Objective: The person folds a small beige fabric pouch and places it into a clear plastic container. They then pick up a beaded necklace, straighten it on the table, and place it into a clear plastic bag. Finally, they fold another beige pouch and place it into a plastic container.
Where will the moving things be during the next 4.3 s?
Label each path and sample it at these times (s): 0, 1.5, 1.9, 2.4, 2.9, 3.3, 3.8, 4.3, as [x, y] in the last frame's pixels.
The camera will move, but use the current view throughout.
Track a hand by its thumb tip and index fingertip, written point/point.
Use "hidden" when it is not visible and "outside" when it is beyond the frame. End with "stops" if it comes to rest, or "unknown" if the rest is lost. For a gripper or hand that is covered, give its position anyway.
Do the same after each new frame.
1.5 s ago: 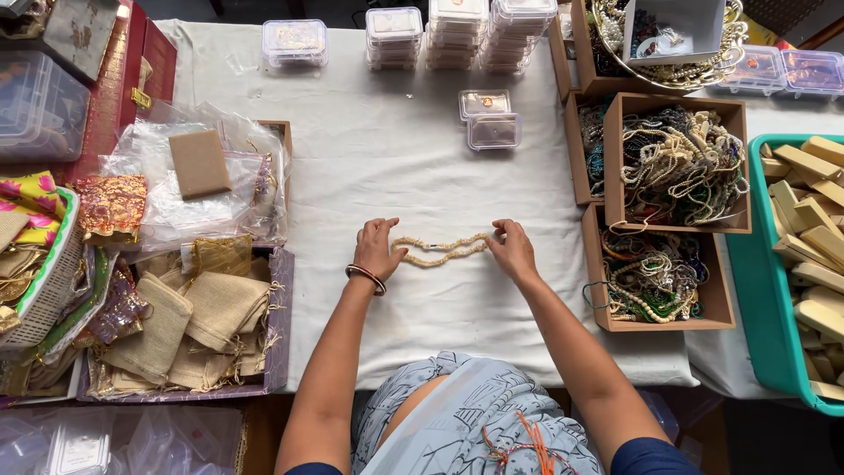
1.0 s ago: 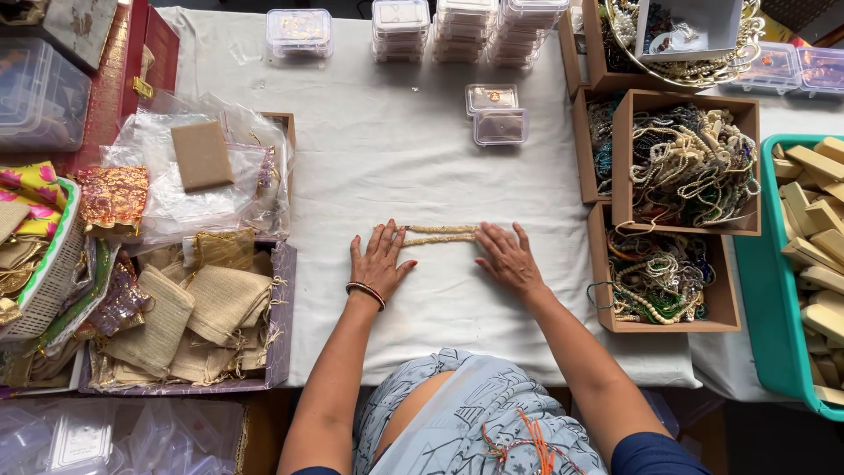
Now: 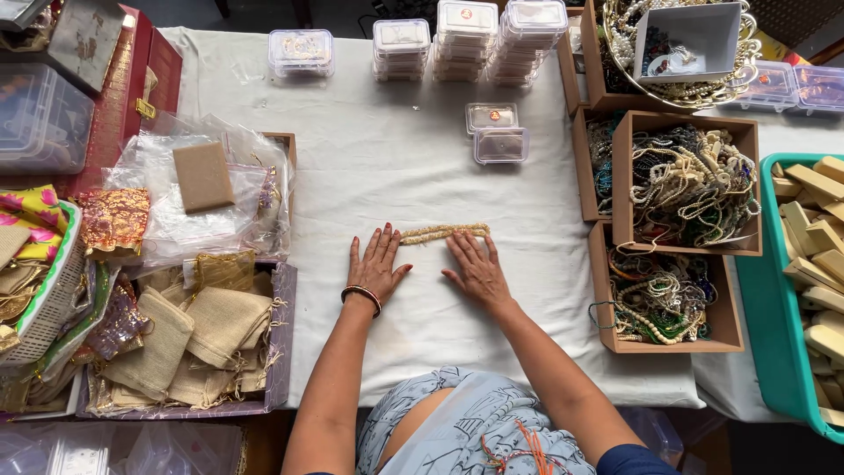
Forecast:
cream beaded necklace: [442, 234] [435, 236] [430, 241] [417, 237] [432, 247] [435, 248] [439, 245] [426, 245]
left hand: [411, 265]/[397, 230] [404, 270]/[397, 239] [405, 275]/[400, 244] [403, 270]/[403, 241] [404, 272]/[395, 265] [402, 270]/[403, 248] [399, 266]/[399, 251] [393, 271]/[399, 248]
right hand: [442, 271]/[448, 237] [466, 257]/[466, 237] [418, 262]/[417, 232] [432, 274]/[435, 242] [463, 246]/[464, 232] [432, 258]/[446, 226] [474, 262]/[477, 233] [389, 299]/[392, 269]

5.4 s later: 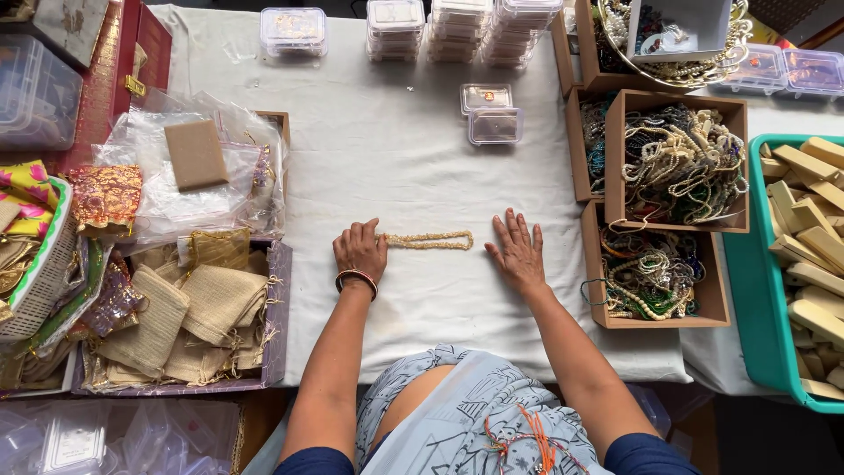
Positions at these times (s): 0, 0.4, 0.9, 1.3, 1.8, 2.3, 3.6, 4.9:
cream beaded necklace: [426, 240] [421, 244] [430, 241] [439, 264] [440, 226] [459, 253] [451, 241] [456, 253]
left hand: [383, 237]/[376, 224] [408, 237]/[404, 237] [413, 211]/[437, 219] [448, 231]/[442, 253] [441, 244]/[447, 218] [457, 249]/[456, 251] [447, 217]/[451, 229] [464, 257]/[456, 239]
right hand: [484, 245]/[495, 216] [420, 252]/[419, 221] [440, 248]/[449, 237] [450, 244]/[451, 223] [446, 261]/[444, 241] [465, 242]/[473, 236] [459, 249]/[450, 244] [459, 234]/[448, 231]

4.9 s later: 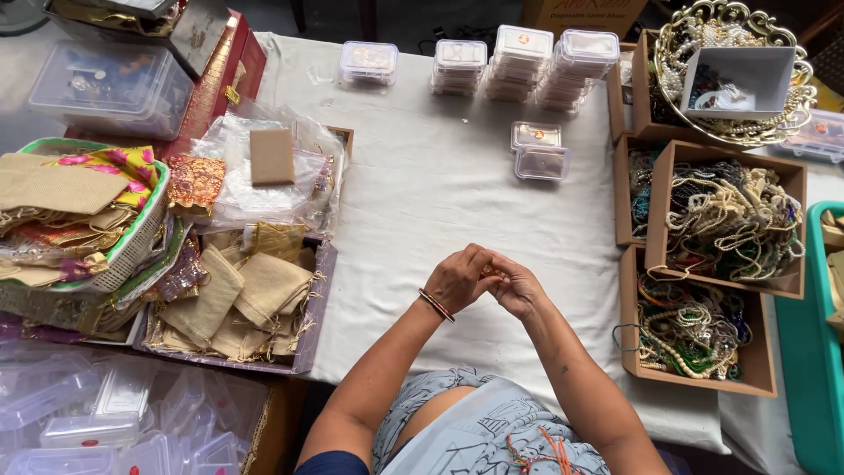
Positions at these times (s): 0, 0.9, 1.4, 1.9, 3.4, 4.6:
cream beaded necklace: [489, 272] [496, 271] [492, 267] [492, 278] [487, 271] [479, 238]
small clear plastic bag: hidden hidden [442, 243] [447, 244] [457, 255] [471, 250]
left hand: [496, 275]/[490, 257] [288, 167]/[288, 156] [431, 255]/[437, 252] [460, 271]/[456, 268] [468, 266]/[480, 252] [473, 309]/[473, 268]
right hand: [493, 254]/[483, 251] [498, 265]/[495, 256] [496, 262]/[493, 252] [493, 271]/[491, 264] [514, 250]/[484, 256] [496, 228]/[495, 225]

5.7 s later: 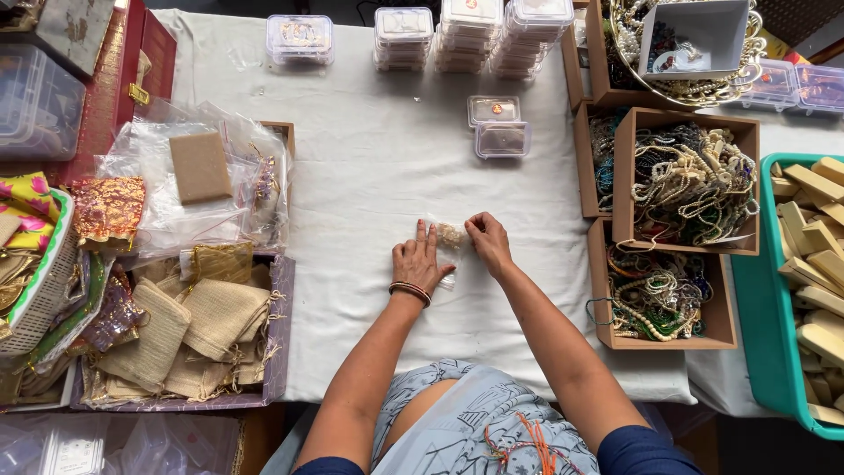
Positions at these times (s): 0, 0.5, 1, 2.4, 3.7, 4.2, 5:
small clear plastic bag: [444, 249] [448, 249] [444, 252] [432, 247] [469, 255] [471, 255] [480, 255]
beige drawstring fabric pouch: hidden hidden hidden hidden [156, 321] [306, 269] [399, 251]
left hand: [454, 268]/[434, 225] [451, 266]/[430, 224] [435, 295]/[430, 253] [428, 271]/[411, 223] [179, 326]/[157, 332] [279, 283]/[284, 280] [419, 284]/[415, 280]
right hand: [466, 222]/[467, 226] [476, 222]/[471, 226] [471, 247]/[478, 233] [448, 267]/[444, 249] [475, 254]/[485, 251] [477, 255]/[487, 250] [496, 258]/[492, 256]

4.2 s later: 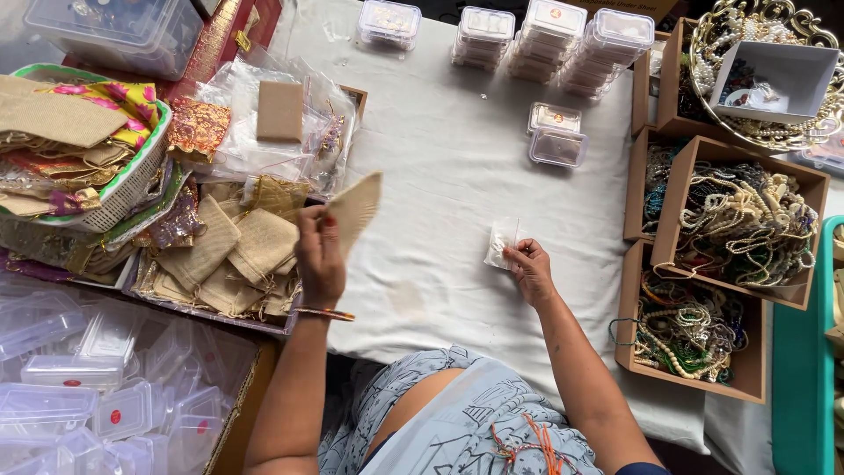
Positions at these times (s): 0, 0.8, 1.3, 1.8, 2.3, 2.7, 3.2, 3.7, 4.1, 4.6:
small clear plastic bag: [501, 247] [511, 247] [468, 253] [469, 255] [476, 264] [482, 272] hidden hidden hidden hidden
beige drawstring fabric pouch: [351, 212] [435, 226] [440, 226] [442, 225] [461, 221] [479, 230] [470, 232] [469, 229] [474, 233] [475, 233]
left hand: [325, 218]/[329, 218] [446, 261]/[444, 257] [450, 255]/[462, 241] [450, 261]/[469, 238] [470, 267]/[489, 246] [466, 258]/[448, 236] [471, 264]/[461, 250] [468, 262]/[460, 250] [445, 252]/[440, 250] [453, 251]/[448, 247]
right hand: [507, 247]/[518, 245] [526, 253]/[522, 250] [480, 272]/[476, 253] [478, 257]/[484, 246] [474, 261]/[486, 255] [485, 257]/[493, 252] [481, 250]/[480, 240] [477, 240]/[474, 238] [505, 269]/[503, 247] [505, 263]/[504, 256]

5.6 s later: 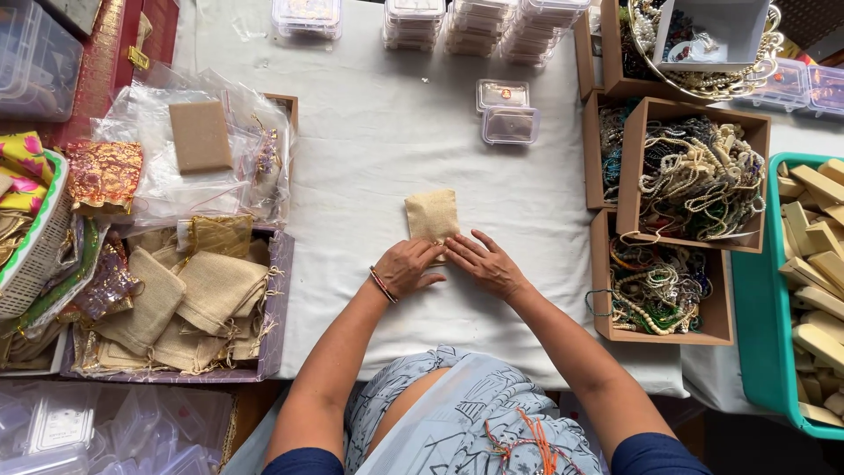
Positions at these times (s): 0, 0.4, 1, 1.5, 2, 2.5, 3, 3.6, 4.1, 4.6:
beige drawstring fabric pouch: [434, 223] [439, 222] [448, 201] [429, 240] [426, 246] [432, 242] stops
left hand: [444, 276]/[442, 246] [433, 251]/[448, 230] [430, 220]/[451, 200] [411, 260]/[421, 261] [411, 262]/[417, 263] [434, 281]/[438, 270] [427, 262]/[436, 249] [441, 275]/[440, 265] [445, 272]/[451, 258] [445, 277]/[450, 261]
right hand: [470, 262]/[445, 248] [459, 242]/[453, 238] [454, 223]/[448, 218] [425, 241]/[419, 212] [417, 245]/[416, 218] [443, 275]/[446, 265] [447, 270]/[434, 261] [449, 266]/[454, 254] [459, 276]/[458, 260] [456, 274]/[459, 269]

